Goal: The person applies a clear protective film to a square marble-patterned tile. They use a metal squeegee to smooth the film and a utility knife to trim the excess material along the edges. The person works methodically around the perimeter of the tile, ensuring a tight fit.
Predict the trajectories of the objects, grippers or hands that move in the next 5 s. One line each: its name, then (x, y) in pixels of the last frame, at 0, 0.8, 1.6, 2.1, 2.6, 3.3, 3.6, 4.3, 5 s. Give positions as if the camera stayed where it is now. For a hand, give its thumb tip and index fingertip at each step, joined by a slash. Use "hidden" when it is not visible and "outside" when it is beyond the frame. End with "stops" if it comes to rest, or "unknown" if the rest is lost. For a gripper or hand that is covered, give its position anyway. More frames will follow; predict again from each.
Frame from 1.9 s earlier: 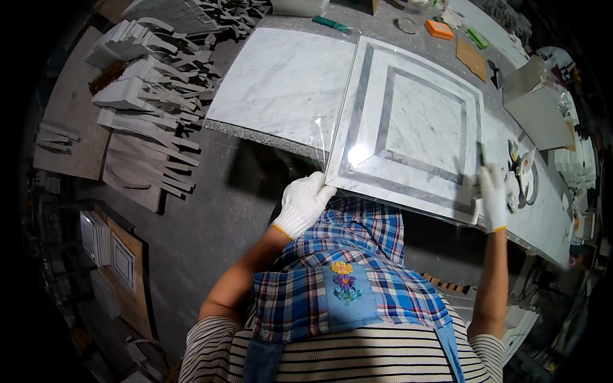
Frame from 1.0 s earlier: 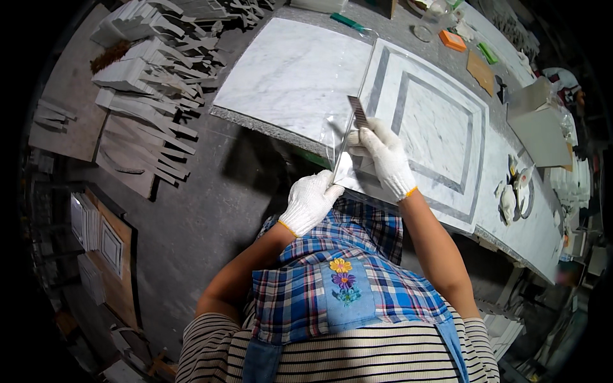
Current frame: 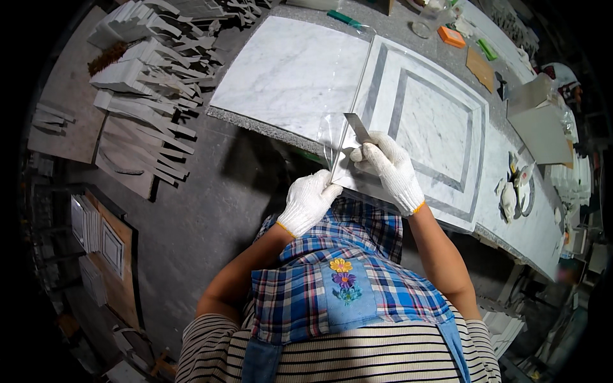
flat steel scraper blade: (358, 129) (361, 124) (371, 182) (370, 177) (369, 178) (369, 180) (370, 181) (370, 180) (367, 175)
right hand: (365, 148)/(354, 144) (367, 143)/(357, 137) (381, 194)/(384, 183) (374, 194)/(380, 173) unknown

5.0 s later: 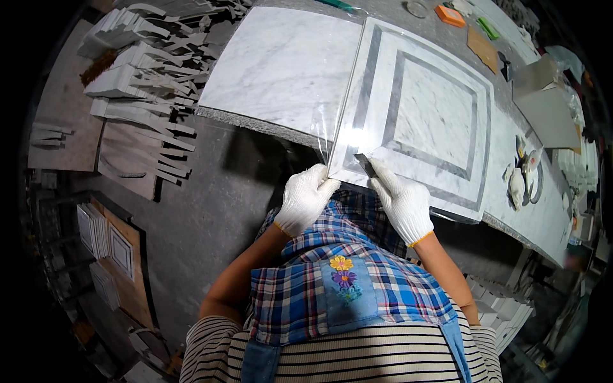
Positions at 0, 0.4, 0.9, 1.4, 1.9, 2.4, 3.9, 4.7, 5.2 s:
flat steel scraper blade: (366, 166) (364, 165) (364, 167) (367, 168) (354, 171) (350, 166) (360, 168) stops
right hand: (374, 183)/(374, 159) (370, 180)/(370, 157) (374, 183)/(371, 161) (379, 182)/(374, 163) (370, 183)/(361, 166) (366, 175)/(356, 160) (375, 179)/(367, 164) stops

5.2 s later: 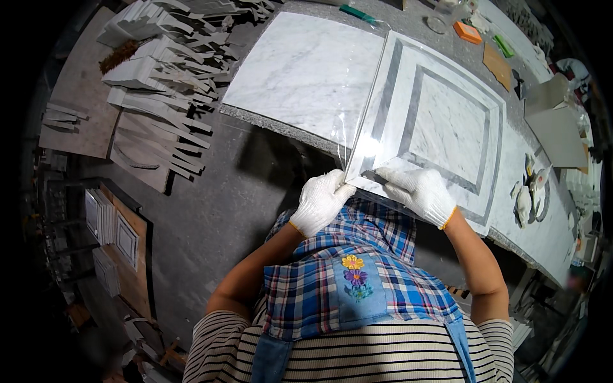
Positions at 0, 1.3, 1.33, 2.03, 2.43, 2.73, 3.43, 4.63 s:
flat steel scraper blade: (374, 176) (388, 173) (386, 172) hidden hidden hidden hidden (326, 208)
left hand: (354, 186)/(342, 187) (364, 179)/(351, 180) (365, 179)/(352, 179) (368, 163)/(356, 161) (363, 141)/(356, 139) (341, 147)/(334, 147) (308, 158)/(302, 160) (323, 201)/(312, 185)
right hand: (390, 188)/(381, 172) (400, 178)/(391, 167) (401, 178)/(392, 168) (334, 171)/(331, 149) (285, 178)/(282, 157) (261, 180)/(257, 159) (236, 177)/(234, 159) (328, 227)/(325, 218)

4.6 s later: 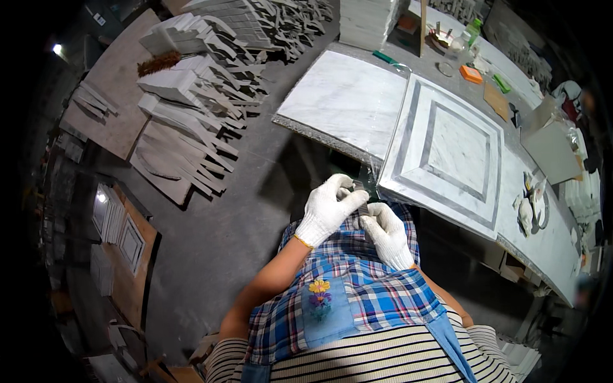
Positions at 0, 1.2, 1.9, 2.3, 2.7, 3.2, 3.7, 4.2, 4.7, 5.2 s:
flat steel scraper blade: (362, 203) (387, 204) (380, 203) (384, 202) (397, 203) (381, 202) (359, 200) (356, 193) (346, 169) (374, 175)
dark steel utility blade: hidden hidden hidden hidden (523, 194) (385, 199) (383, 193) (382, 196) (382, 214) (400, 199)
left hand: (362, 195)/(350, 185) (397, 208)/(395, 216) (383, 214)/(376, 225) (386, 214)/(381, 222) (399, 213)/(393, 223) (383, 211)/(379, 225) (353, 209)/(343, 210) (348, 203)/(339, 203) (349, 182)/(353, 194) (379, 181)/(375, 192)
right hand: (364, 219)/(361, 213) (418, 222)/(414, 210) (534, 216)/(535, 218) (541, 218)/(539, 223) (523, 201)/(521, 200) (391, 213)/(393, 201) (387, 203)/(390, 197) (391, 211)/(393, 210) (390, 223)/(386, 227) (401, 212)/(402, 209)

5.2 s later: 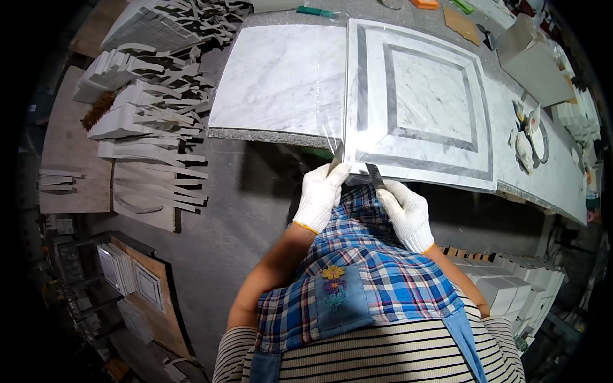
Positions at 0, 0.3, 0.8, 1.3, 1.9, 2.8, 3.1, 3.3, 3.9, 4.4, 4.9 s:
dark steel utility blade: (375, 177) (370, 176) (370, 176) (369, 176) (368, 177) (364, 175) (364, 174) (365, 175) (360, 175) stops
right hand: (380, 194)/(380, 187) (373, 195)/(379, 168) (372, 194)/(377, 169) (371, 195)/(376, 169) (371, 194)/(374, 167) (365, 192)/(370, 165) (365, 192)/(370, 164) (367, 194)/(371, 165) (358, 193)/(367, 166) (355, 193)/(368, 168) (352, 191)/(368, 163)

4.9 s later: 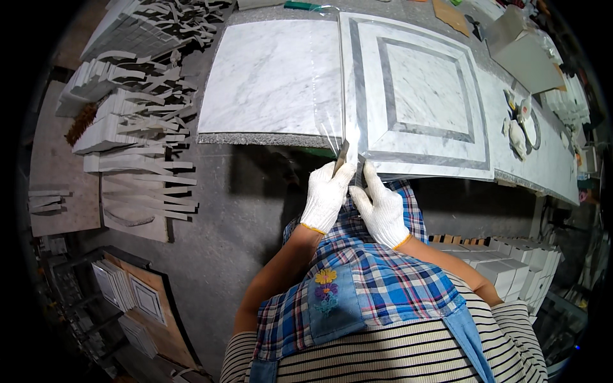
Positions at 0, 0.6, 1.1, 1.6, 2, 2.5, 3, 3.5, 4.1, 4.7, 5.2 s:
flat steel scraper blade: (342, 156) (340, 156) (320, 159) (340, 158) (341, 156) (296, 172) (330, 161) (339, 164) stops
dark steel utility blade: (361, 171) (353, 170) (377, 173) (388, 166) (389, 153) (394, 150) (400, 147) (397, 133) (392, 133) stops
left hand: (350, 163)/(353, 177) (347, 162)/(354, 174) (325, 165)/(339, 179) (359, 168)/(360, 170) (365, 165)/(362, 168) (307, 179)/(315, 188) (336, 169)/(343, 182) (348, 177)/(348, 183) stops
right hand: (354, 190)/(368, 160) (351, 191)/(360, 158) (375, 193)/(383, 167) (388, 188)/(394, 159) (407, 157)/(406, 149) (362, 192)/(357, 182) (414, 155)/(415, 150) (413, 140)/(403, 127) (414, 140)/(394, 125) (403, 149)/(391, 125) (401, 153)/(393, 126)

